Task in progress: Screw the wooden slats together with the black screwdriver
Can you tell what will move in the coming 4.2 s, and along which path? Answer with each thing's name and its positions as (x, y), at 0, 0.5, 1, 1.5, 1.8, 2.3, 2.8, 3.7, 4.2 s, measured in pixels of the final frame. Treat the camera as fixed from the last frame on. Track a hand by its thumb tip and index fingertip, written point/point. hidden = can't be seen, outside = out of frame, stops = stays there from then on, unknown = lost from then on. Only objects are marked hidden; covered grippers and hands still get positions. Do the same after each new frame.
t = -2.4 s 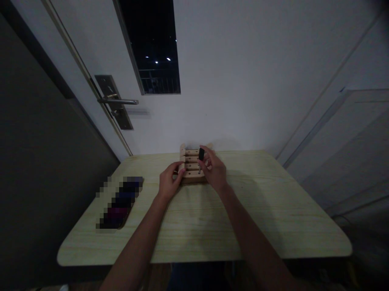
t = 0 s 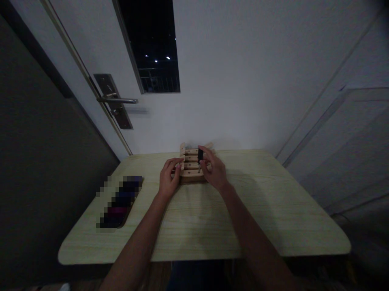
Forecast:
black screwdriver: (201, 156) (199, 155) (201, 155) (199, 156) (201, 155) (193, 158) (190, 157) stops
right hand: (202, 162)/(199, 148) (199, 161)/(200, 147) (201, 161)/(199, 147) (197, 162)/(198, 147) (198, 160)/(199, 146) (191, 163)/(191, 149) (190, 163)/(189, 148) stops

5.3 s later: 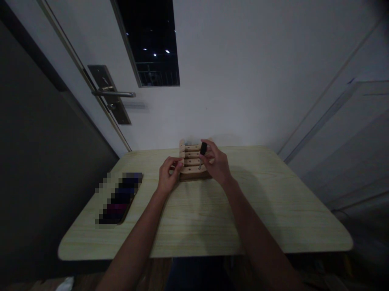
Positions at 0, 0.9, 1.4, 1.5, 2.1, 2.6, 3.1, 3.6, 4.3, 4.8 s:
right hand: (200, 156)/(201, 142) (199, 157)/(198, 143) (200, 157)/(197, 143) (200, 157)/(197, 143) (201, 157)/(195, 146) (201, 157)/(199, 145) (199, 158)/(196, 145) (199, 159)/(196, 144) (202, 158)/(203, 141) (196, 160)/(199, 143)

